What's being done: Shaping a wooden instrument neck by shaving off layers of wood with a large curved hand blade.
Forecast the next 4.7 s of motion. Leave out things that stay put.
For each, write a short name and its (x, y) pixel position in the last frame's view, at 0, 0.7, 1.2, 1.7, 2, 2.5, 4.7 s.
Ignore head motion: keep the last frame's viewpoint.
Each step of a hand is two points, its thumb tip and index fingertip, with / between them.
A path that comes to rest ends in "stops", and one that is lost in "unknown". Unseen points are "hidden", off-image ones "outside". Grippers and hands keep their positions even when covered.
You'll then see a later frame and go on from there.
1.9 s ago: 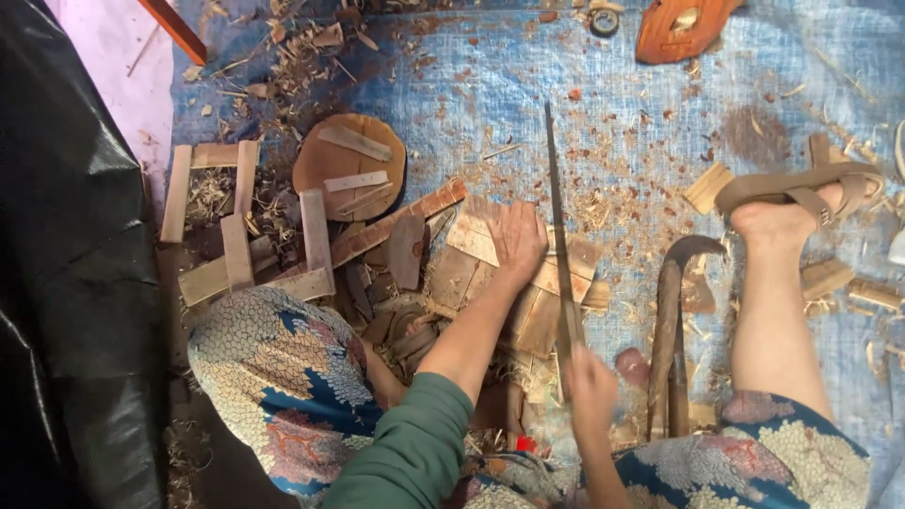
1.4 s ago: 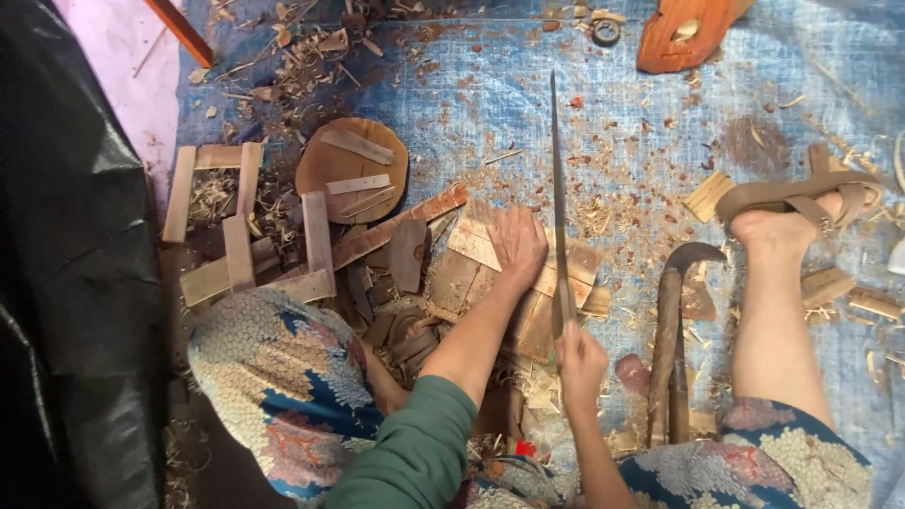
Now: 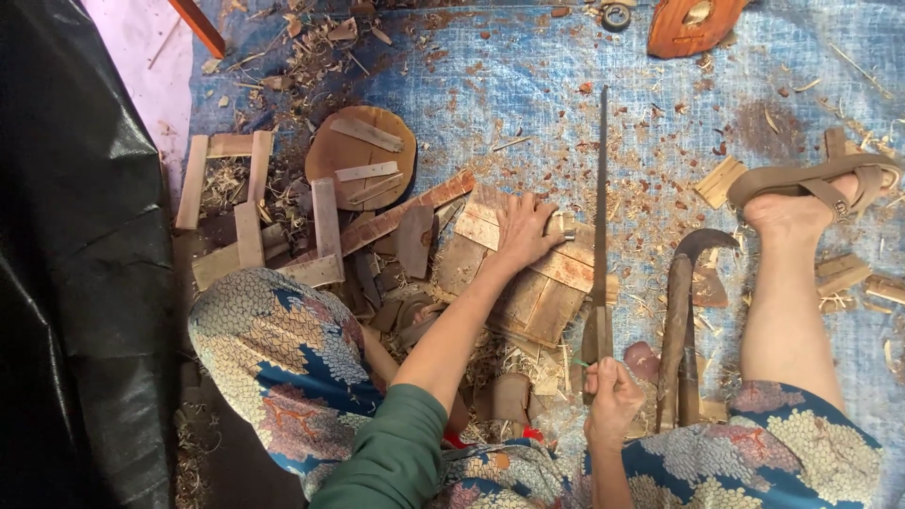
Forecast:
long narrow hand saw with wooden handle: (601, 243) (596, 246) (567, 239) (562, 243) (562, 244) (559, 248) (557, 214)
left hand: (567, 235)/(553, 210) (557, 222)/(552, 219) (546, 212)/(538, 219) stops
right hand: (602, 361)/(590, 375) (601, 360)/(587, 371) (578, 359)/(568, 372) (572, 358)/(564, 373) (561, 365)/(554, 364) (567, 366)/(559, 375) (564, 321)/(553, 346)

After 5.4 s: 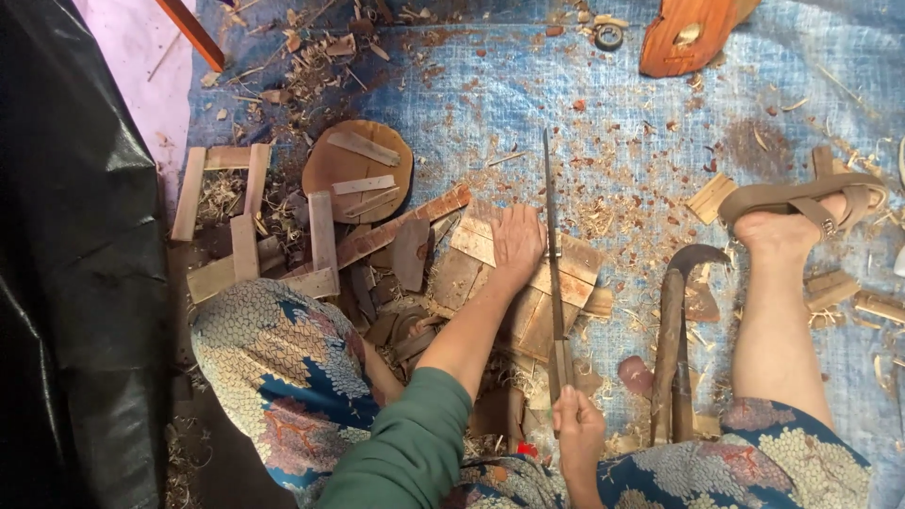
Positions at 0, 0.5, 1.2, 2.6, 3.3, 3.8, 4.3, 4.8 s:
long narrow hand saw with wooden handle: (554, 280) (556, 256) (555, 253) (556, 274) (555, 226) (556, 256) (558, 276) (556, 273)
right hand: (565, 390)/(553, 413) (564, 359)/(553, 382) (563, 356)/(552, 378) (569, 386)/(557, 412) (564, 330)/(552, 352) (571, 354)/(560, 382) (570, 383)/(560, 409) (567, 382)/(557, 409)

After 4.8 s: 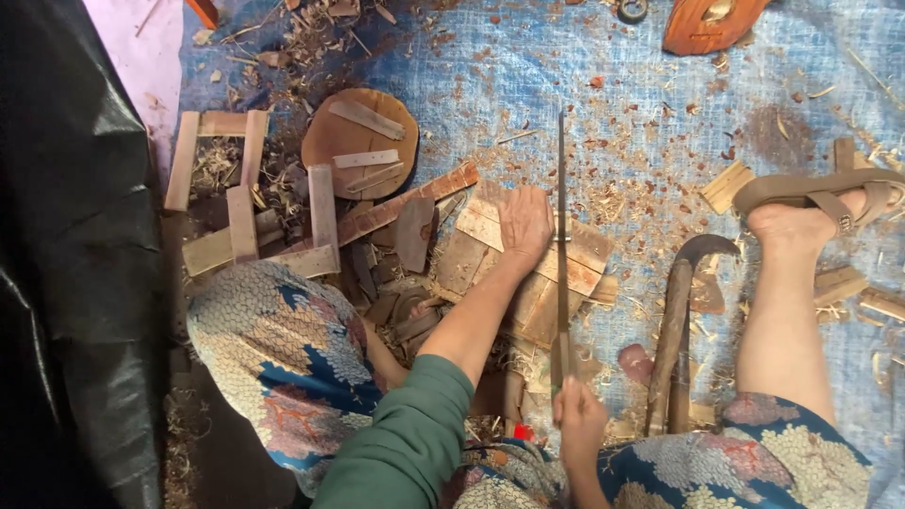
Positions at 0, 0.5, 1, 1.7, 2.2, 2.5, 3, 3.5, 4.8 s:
long narrow hand saw with wooden handle: (563, 266) (565, 260) (567, 256) (567, 257) (565, 262) (563, 263) (565, 241) (574, 239) (564, 224)
right hand: (569, 376)/(557, 404) (571, 374)/(560, 396) (574, 372)/(561, 394) (574, 374)/(561, 394) (564, 389)/(558, 398) (573, 384)/(558, 396) (575, 354)/(560, 368) (581, 363)/(567, 374) (574, 337)/(561, 352)

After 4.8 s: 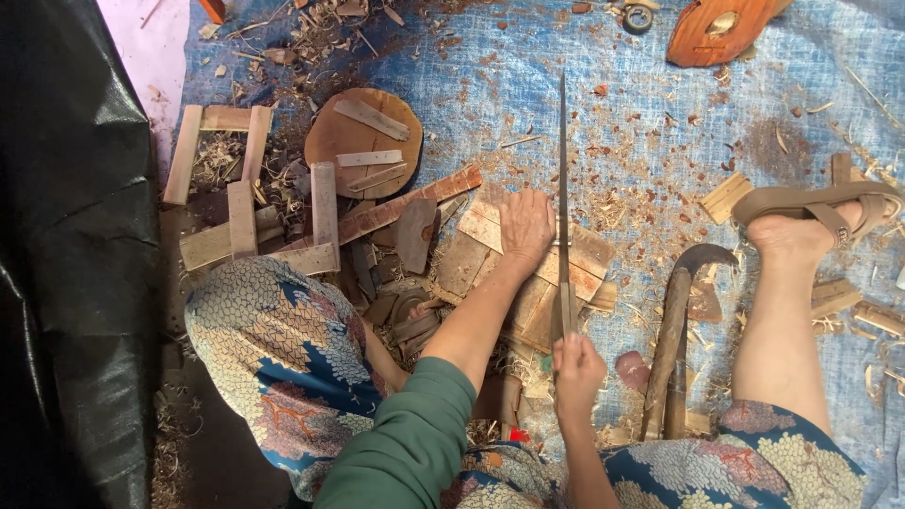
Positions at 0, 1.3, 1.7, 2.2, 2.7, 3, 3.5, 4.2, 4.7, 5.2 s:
long narrow hand saw with wooden handle: (563, 226) (567, 196) (560, 215) (569, 244) (565, 254) (565, 259) (563, 221) (565, 265) (562, 233) (562, 199)
right hand: (569, 339)/(556, 353) (570, 317)/(559, 342) (571, 331)/(556, 361) (578, 384)/(563, 402) (574, 376)/(559, 393) (574, 381)/(560, 398) (570, 344)/(559, 363) (577, 375)/(566, 401) (578, 341)/(566, 366) (572, 316)/(559, 339)

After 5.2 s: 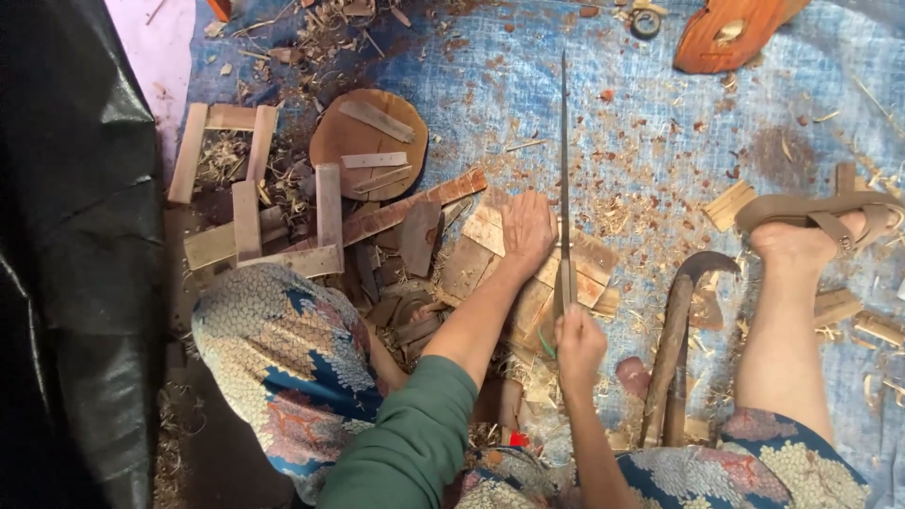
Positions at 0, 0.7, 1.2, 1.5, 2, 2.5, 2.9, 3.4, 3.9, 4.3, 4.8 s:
long narrow hand saw with wooden handle: (564, 202) (565, 260) (566, 243) (560, 279) (563, 264) (564, 216) (565, 236) (566, 199) (562, 212) (566, 197) (558, 224)
right hand: (572, 319)/(558, 341) (575, 377)/(559, 402) (574, 352)/(558, 382) (571, 392)/(555, 421) (573, 378)/(559, 409) (571, 330)/(556, 359) (573, 346)/(558, 371) (571, 317)/(558, 345) (571, 327)/(555, 354) (571, 316)/(557, 339) (564, 337)/(553, 357)

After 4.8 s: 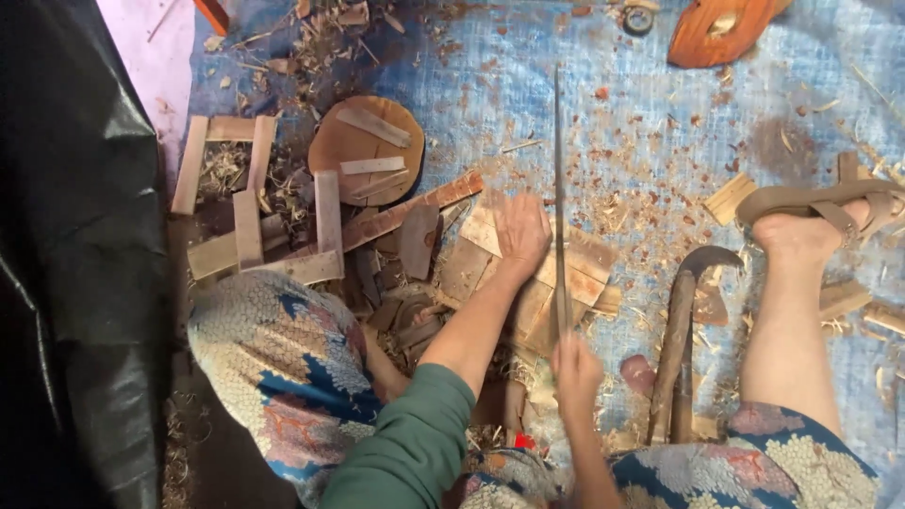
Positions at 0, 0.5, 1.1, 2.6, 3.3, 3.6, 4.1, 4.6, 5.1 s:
long narrow hand saw with wooden handle: (559, 223) (558, 225) (568, 271) (563, 238) (567, 210) (565, 244) (565, 218) (567, 203) (559, 219)
right hand: (569, 337)/(558, 358) (572, 329)/(555, 364) (584, 392)/(567, 412) (576, 347)/(559, 374) (576, 323)/(564, 343) (578, 348)/(565, 374) (575, 322)/(563, 348) (575, 313)/(560, 338) (569, 322)/(556, 344)

